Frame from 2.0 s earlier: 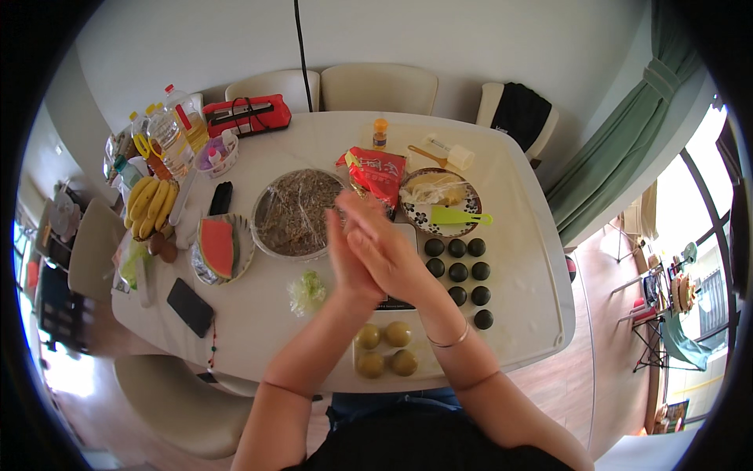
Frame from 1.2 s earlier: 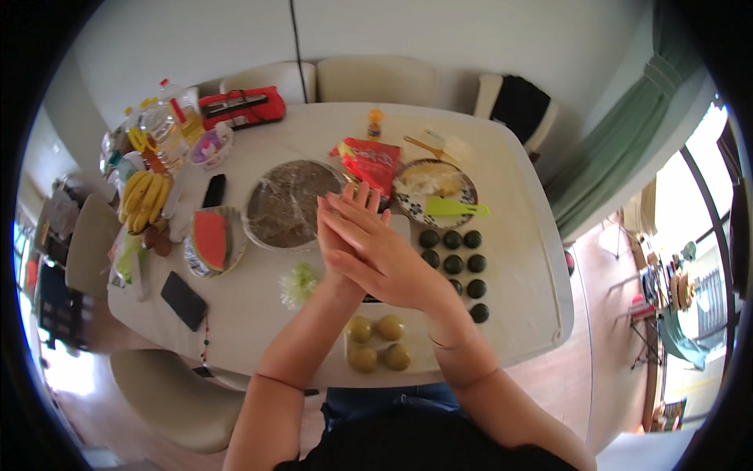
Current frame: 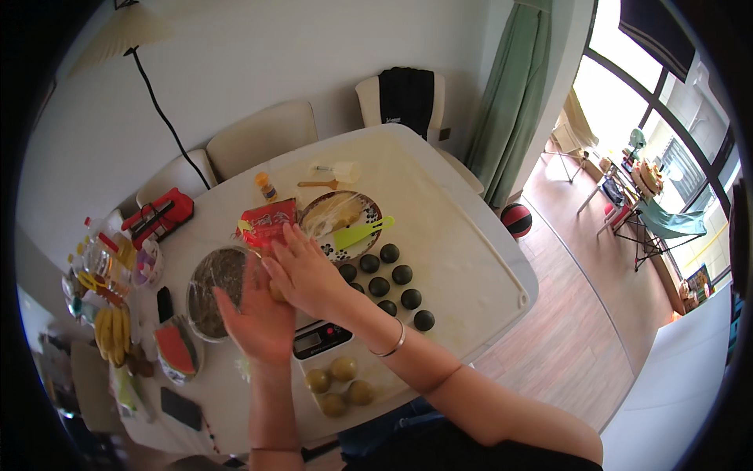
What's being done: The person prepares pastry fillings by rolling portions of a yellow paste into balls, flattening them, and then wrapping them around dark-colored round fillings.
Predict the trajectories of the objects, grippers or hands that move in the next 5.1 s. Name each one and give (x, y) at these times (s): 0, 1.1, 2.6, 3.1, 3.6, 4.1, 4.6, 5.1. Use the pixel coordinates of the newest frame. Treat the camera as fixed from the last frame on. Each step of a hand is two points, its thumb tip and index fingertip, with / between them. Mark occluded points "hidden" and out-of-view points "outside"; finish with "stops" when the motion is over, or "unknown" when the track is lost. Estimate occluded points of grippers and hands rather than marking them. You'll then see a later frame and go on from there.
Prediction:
yellow dough portion: (278, 290) (274, 305) (282, 315) (277, 307) (284, 302) (291, 297) (298, 293) (274, 311)
left hand: (217, 288)/(257, 252) (220, 292)/(250, 257) (227, 291)/(255, 250) (209, 295)/(215, 261) (252, 287)/(274, 253) (243, 283)/(278, 251) (249, 285)/(284, 253) (218, 291)/(241, 252)
right hand: (262, 276)/(267, 245) (257, 285)/(244, 305) (259, 288)/(243, 267) (272, 254)/(244, 273) (262, 268)/(248, 257) (263, 270)/(264, 247) (275, 253)/(258, 240) (286, 248)/(233, 262)

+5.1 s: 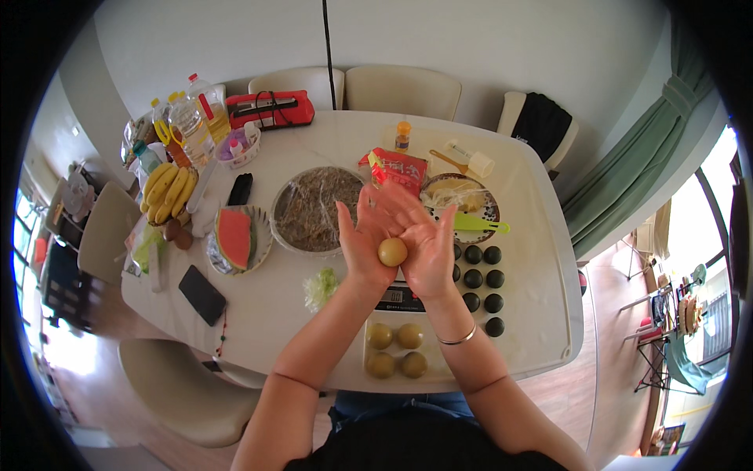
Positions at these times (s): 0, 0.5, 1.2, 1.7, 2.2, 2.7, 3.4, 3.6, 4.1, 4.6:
yellow dough portion: (392, 252) (392, 249) (422, 258) (414, 251) (419, 255) (416, 264) stops
left hand: (338, 204)/(377, 181) (332, 205)/(367, 188) (380, 215)/(432, 210) (377, 206)/(430, 199) (380, 209)/(438, 204) (375, 209)/(434, 209) (387, 214)/(439, 216) (385, 207)/(440, 215) (379, 207)/(438, 219) (377, 211)/(440, 214)
right hand: (452, 203)/(384, 187) (376, 237)/(362, 226) (423, 204)/(407, 192) (426, 202)/(408, 194) (425, 206)/(406, 203) (422, 203)/(397, 225) (422, 215)/(413, 244) (429, 205)/(411, 237) (433, 194)/(408, 229) (431, 199)/(407, 232)

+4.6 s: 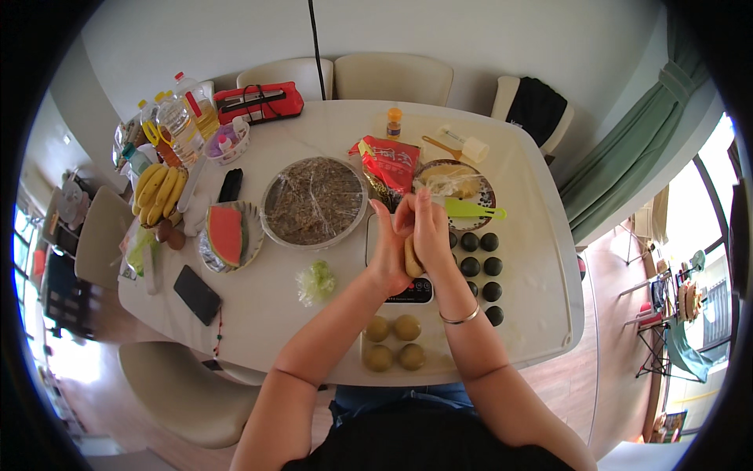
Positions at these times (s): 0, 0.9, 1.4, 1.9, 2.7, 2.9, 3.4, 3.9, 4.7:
yellow dough portion: (412, 258) (423, 262) (400, 241) (400, 255) (408, 250) (413, 250) (414, 250) (406, 255) hidden
left hand: (367, 200)/(433, 201) (395, 288)/(406, 177) (340, 208)/(398, 175) (354, 203)/(415, 195) (362, 195)/(431, 201) (361, 191)/(436, 199) (368, 194)/(440, 206) (367, 194)/(433, 208) (405, 203)/(373, 156)
right hand: (422, 186)/(399, 220) (441, 179)/(394, 211) (437, 176)/(398, 182) (391, 201)/(386, 207) (412, 190)/(396, 217) (433, 176)/(396, 214) (428, 176)/(405, 210) (402, 201)/(397, 218) (409, 185)/(369, 178)

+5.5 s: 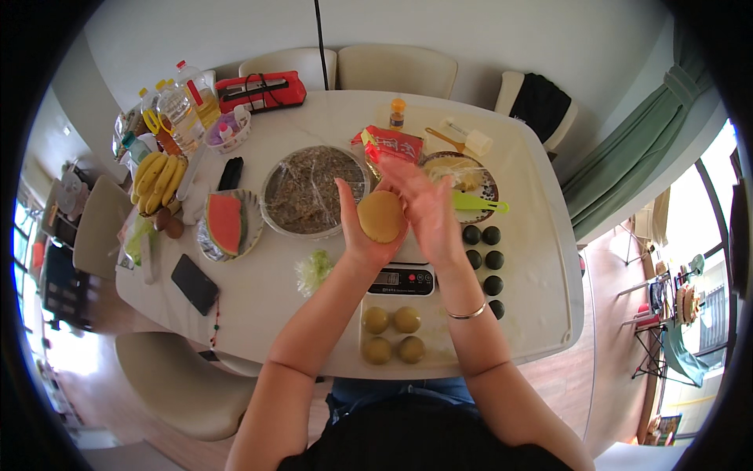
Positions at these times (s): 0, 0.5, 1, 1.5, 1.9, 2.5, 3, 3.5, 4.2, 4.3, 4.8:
yellow dough portion: (381, 217) (420, 251) (412, 252) (418, 245) (422, 229) (407, 242) (411, 249) (407, 236) (402, 216) (402, 219) (377, 225)
left hand: (338, 179)/(403, 166) (383, 188)/(448, 202) (377, 189)/(444, 194) (386, 194)/(443, 197) (425, 223)/(400, 155) (359, 185)/(430, 184) (363, 187)/(437, 197) (401, 207)/(399, 152) (425, 213)/(407, 154) (395, 189)/(380, 143) (355, 180)/(407, 168)
right hand: (440, 179)/(392, 165) (434, 180)/(419, 219) (417, 198)/(411, 181) (458, 164)/(437, 159) (438, 172)/(379, 171) (420, 176)/(402, 190) (411, 186)/(415, 212) (446, 171)/(414, 161) (421, 176)/(368, 172) (433, 174)/(381, 169) (420, 175)/(400, 173)

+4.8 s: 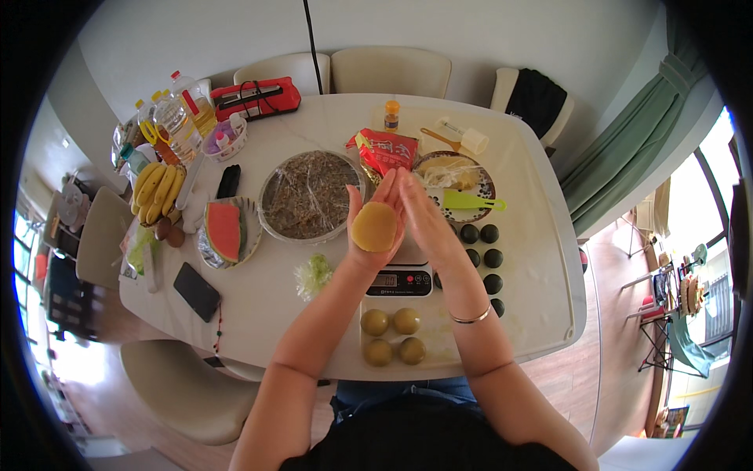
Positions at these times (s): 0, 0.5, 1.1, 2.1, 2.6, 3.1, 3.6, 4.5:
yellow dough portion: (374, 227) (401, 251) (397, 240) (402, 250) (409, 252) (400, 259) (399, 254) (383, 241)
left hand: (350, 183)/(402, 170) (374, 193)/(436, 195) (371, 185)/(438, 201) (377, 190)/(436, 190) (373, 192)/(439, 194) (373, 194)/(421, 201) (369, 187)/(430, 191) (353, 185)/(421, 180)
right hand: (414, 177)/(394, 175) (413, 183)/(412, 215) (401, 220)/(404, 220) (392, 191)/(408, 202) (411, 183)/(405, 209) (392, 194)/(402, 219) (404, 187)/(407, 202) (388, 195)/(391, 190)

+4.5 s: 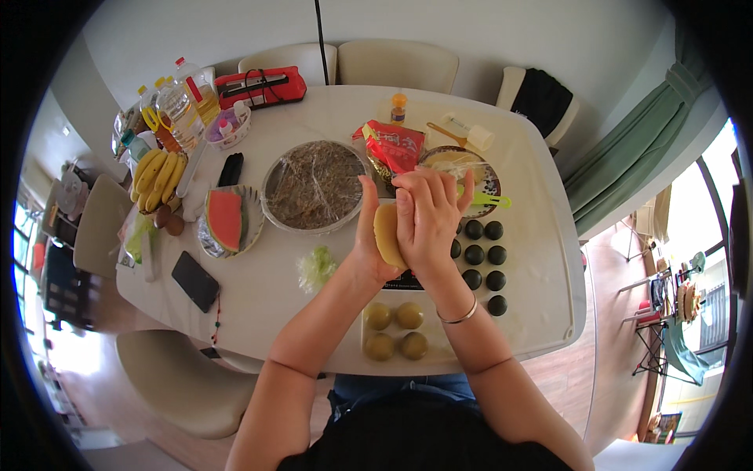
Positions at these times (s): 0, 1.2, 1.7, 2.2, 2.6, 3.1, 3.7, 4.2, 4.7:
yellow dough portion: (388, 234) (406, 247) (404, 237) (405, 242) (398, 241) (397, 237) (399, 237) (400, 248) (409, 250)
left hand: (358, 176)/(427, 173) (369, 179)/(445, 191) (355, 177)/(434, 183) (352, 181)/(439, 181) (348, 181)/(436, 183) (352, 178)/(431, 175) (355, 172)/(431, 178) (361, 179)/(439, 187) (372, 183)/(440, 193)
right hand: (395, 187)/(398, 183) (407, 180)/(410, 205) (430, 165)/(413, 200) (432, 168)/(413, 201) (428, 170)/(413, 189) (420, 177)/(406, 180) (419, 176)/(406, 194) (407, 181)/(401, 210) (412, 175)/(412, 215)

